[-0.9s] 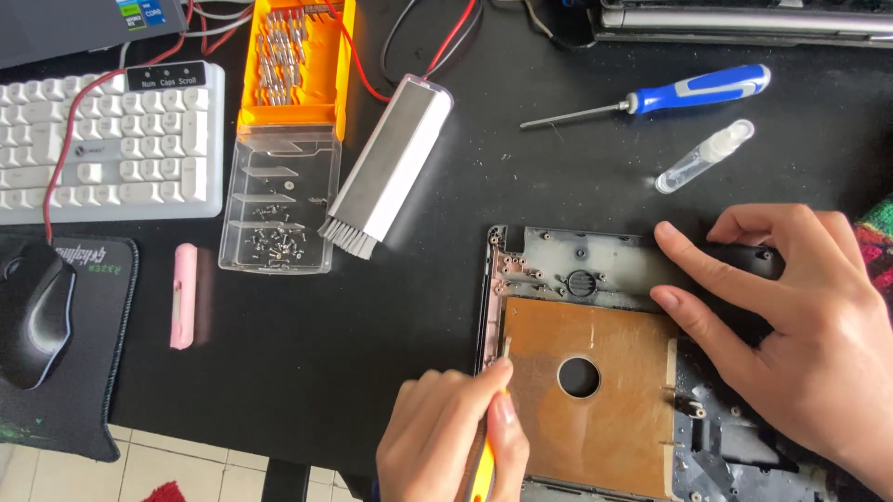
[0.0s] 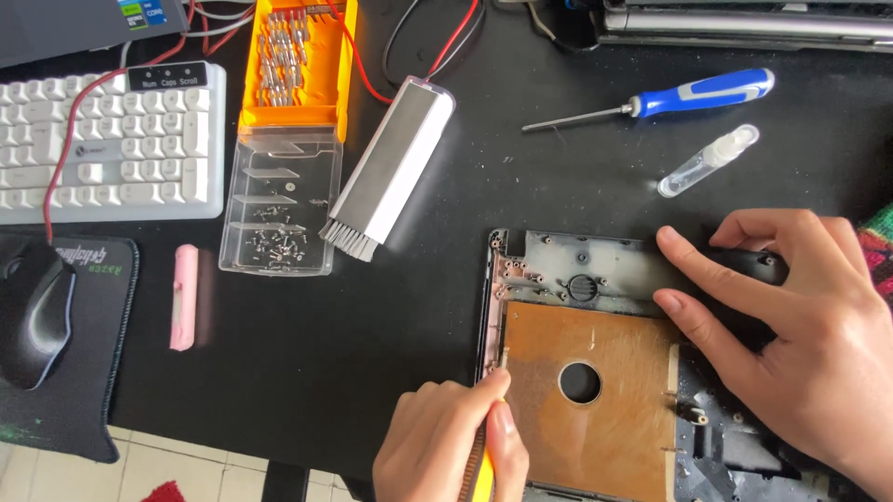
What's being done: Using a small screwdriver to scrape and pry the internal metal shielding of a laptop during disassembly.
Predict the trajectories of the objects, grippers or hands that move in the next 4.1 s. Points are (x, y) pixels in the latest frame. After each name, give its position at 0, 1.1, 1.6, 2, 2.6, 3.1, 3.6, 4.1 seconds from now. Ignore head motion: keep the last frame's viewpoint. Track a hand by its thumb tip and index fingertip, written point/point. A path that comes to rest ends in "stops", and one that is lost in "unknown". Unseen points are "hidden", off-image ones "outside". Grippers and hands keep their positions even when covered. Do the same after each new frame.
yellow and black screwdriver: (487, 449) (483, 432) (482, 438) (488, 455) (484, 438) (485, 420) (482, 426) (486, 407)
left hand: (491, 400)/(506, 378) (495, 388)/(507, 373) (493, 391)/(507, 370) (492, 404)/(510, 386) (494, 388)/(506, 367) (497, 375)/(505, 355) (497, 377)/(505, 358) (505, 366)/(509, 346)

